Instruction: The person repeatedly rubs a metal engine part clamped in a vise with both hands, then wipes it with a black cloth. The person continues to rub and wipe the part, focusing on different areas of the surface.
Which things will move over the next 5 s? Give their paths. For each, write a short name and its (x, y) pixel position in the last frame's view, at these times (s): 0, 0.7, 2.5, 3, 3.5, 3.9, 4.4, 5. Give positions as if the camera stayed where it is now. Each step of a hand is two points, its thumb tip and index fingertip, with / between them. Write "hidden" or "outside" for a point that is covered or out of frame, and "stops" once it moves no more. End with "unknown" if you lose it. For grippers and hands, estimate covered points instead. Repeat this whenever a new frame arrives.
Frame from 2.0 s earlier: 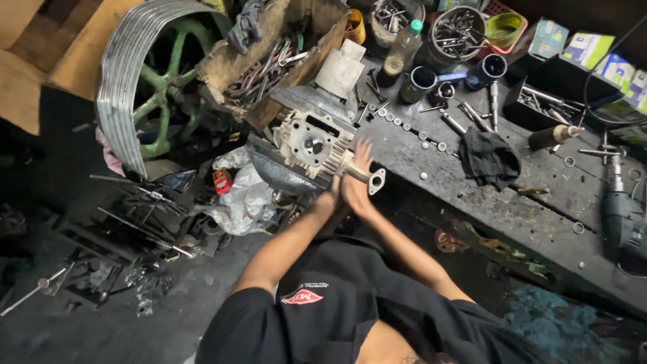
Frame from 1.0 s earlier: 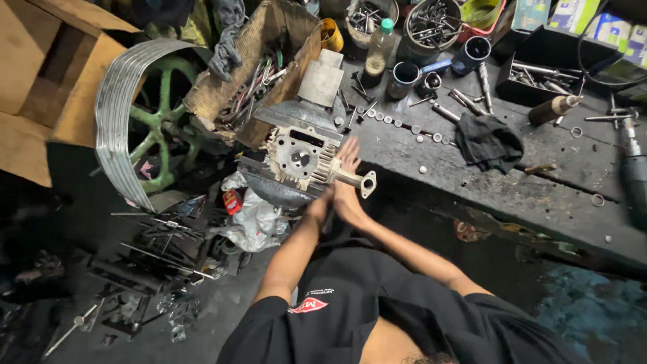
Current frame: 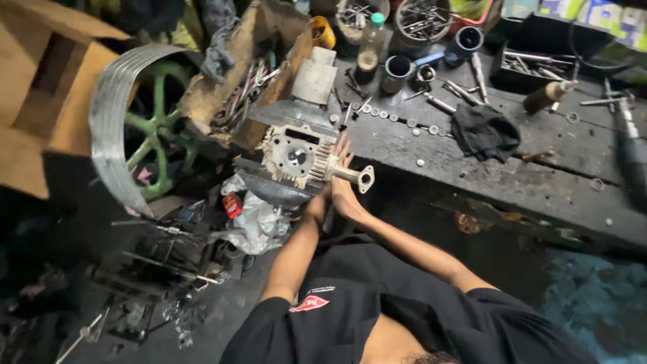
left hand: (323, 177)/(331, 169) (329, 173)/(338, 162) (331, 171)/(345, 151) (325, 181)/(335, 172) (337, 189)/(341, 170) (333, 176)/(331, 162) stops
right hand: (328, 151)/(340, 128) (330, 143)/(346, 123) (329, 152)/(340, 127) (329, 162)/(336, 137) (328, 161)/(336, 137) (333, 161)/(343, 136) (331, 164)/(341, 137) (332, 155)/(344, 131)

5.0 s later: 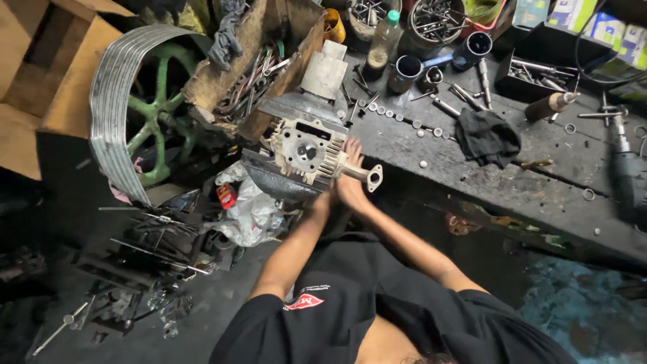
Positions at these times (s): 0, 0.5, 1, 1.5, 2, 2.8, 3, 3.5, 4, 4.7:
right hand: (333, 151)/(346, 128) (337, 146)/(349, 124) (337, 148)/(349, 128) (336, 149)/(347, 127) (339, 149)/(351, 127) (340, 151)/(350, 128) (338, 157)/(346, 135) (335, 151)/(347, 127) (337, 149)/(352, 126) (344, 132)/(364, 110)

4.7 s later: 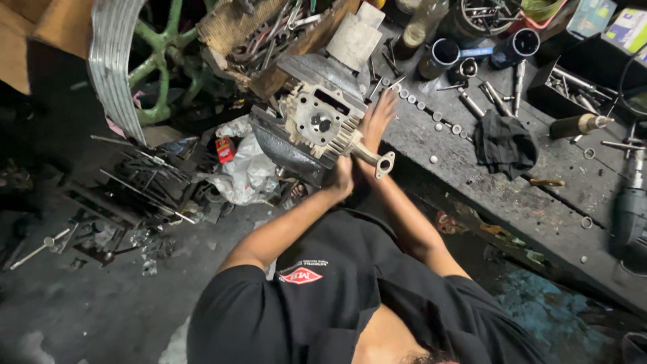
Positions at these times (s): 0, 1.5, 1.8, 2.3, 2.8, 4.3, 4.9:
left hand: (348, 146)/(348, 135) (344, 146)/(344, 137) (346, 145)/(350, 136) (354, 148)/(351, 133) (343, 148)/(343, 134) (341, 144)/(357, 134) (347, 142)/(364, 132)
right hand: (360, 109)/(385, 90) (357, 122)/(374, 105) (349, 117)/(381, 98) (346, 120)/(376, 97) (350, 113)/(378, 94) (352, 119)/(367, 99) (350, 125)/(367, 108)

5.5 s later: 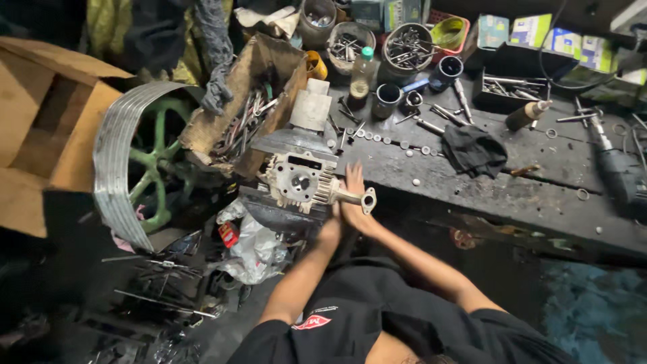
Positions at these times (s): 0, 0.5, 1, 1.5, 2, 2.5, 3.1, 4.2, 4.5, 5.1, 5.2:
left hand: (333, 201)/(344, 190) (330, 201)/(340, 190) (328, 199)/(339, 190) (335, 183)/(347, 166) (328, 177)/(344, 162) (326, 178)/(338, 159) (330, 173)/(341, 159) (324, 184)/(342, 171) (325, 176)/(343, 162) (329, 176)/(343, 164) (330, 185)/(341, 174)
right hand: (337, 178)/(346, 156) (336, 178)/(347, 157) (336, 185)/(347, 160) (335, 182)/(345, 160) (334, 190)/(349, 170) (324, 196)/(332, 172) (328, 200)/(333, 176) (331, 188)/(338, 166) (329, 195)/(338, 170) (326, 190)/(340, 166) (331, 175)/(347, 154)

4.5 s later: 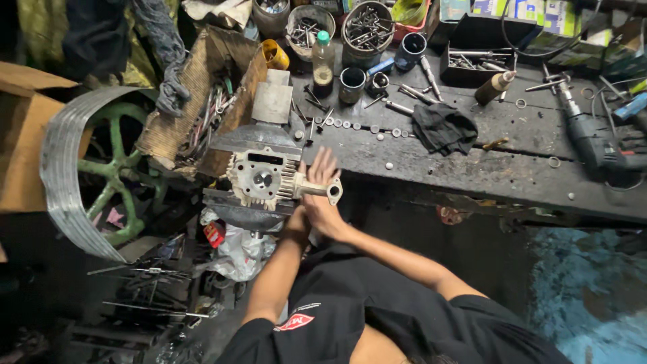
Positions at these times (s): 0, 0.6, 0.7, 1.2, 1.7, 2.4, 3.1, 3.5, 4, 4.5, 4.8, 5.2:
thin valve-lapping rod: hidden hidden hidden (322, 197) (325, 196) (322, 200) (313, 196) (310, 189) (315, 186) (327, 184) stops
left hand: (301, 167)/(319, 151) (306, 167)/(319, 153) (308, 176)/(318, 163) (320, 250)/(327, 238) (240, 142)/(248, 133) (242, 144)/(250, 139) (235, 141)/(241, 138) (231, 137)/(229, 129) (229, 138)/(230, 122) (241, 139)/(252, 132) (241, 137)/(253, 134) (240, 163)/(248, 156)
right hand: (305, 186)/(313, 160) (303, 182)/(315, 156) (307, 166)/(321, 143) (328, 204)/(322, 202) (330, 198)/(328, 197) (326, 203)/(325, 204) (322, 202)/(317, 199) (321, 194)/(322, 191) (325, 190)/(323, 186) (336, 192)/(332, 196) stops

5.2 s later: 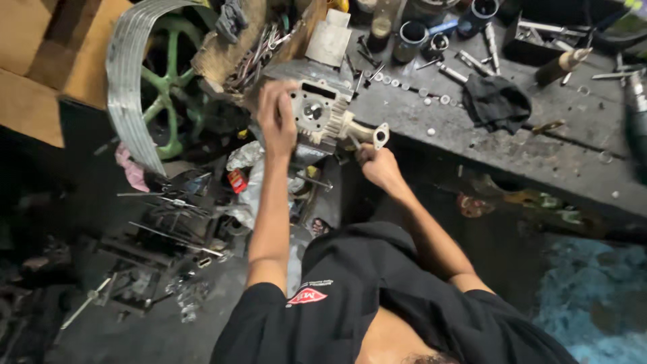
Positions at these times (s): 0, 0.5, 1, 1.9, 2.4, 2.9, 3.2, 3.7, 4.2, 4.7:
left hand: (289, 97)/(297, 92) (351, 186)/(357, 185) (340, 127)/(356, 116) (357, 148)/(371, 139) (355, 156)/(366, 147) (357, 153)/(366, 141) (357, 129)/(371, 119) (350, 147)/(360, 137) (352, 152)/(362, 141) (355, 150)/(365, 140)
right hand: (365, 159)/(360, 158) (362, 161)/(360, 165) (351, 119)/(366, 102) (356, 116)/(374, 96) (354, 116)/(372, 95) (362, 119)/(382, 99) (357, 129)/(372, 107) (355, 125)/(371, 104) (356, 121)/(373, 100) (357, 116)/(375, 96)

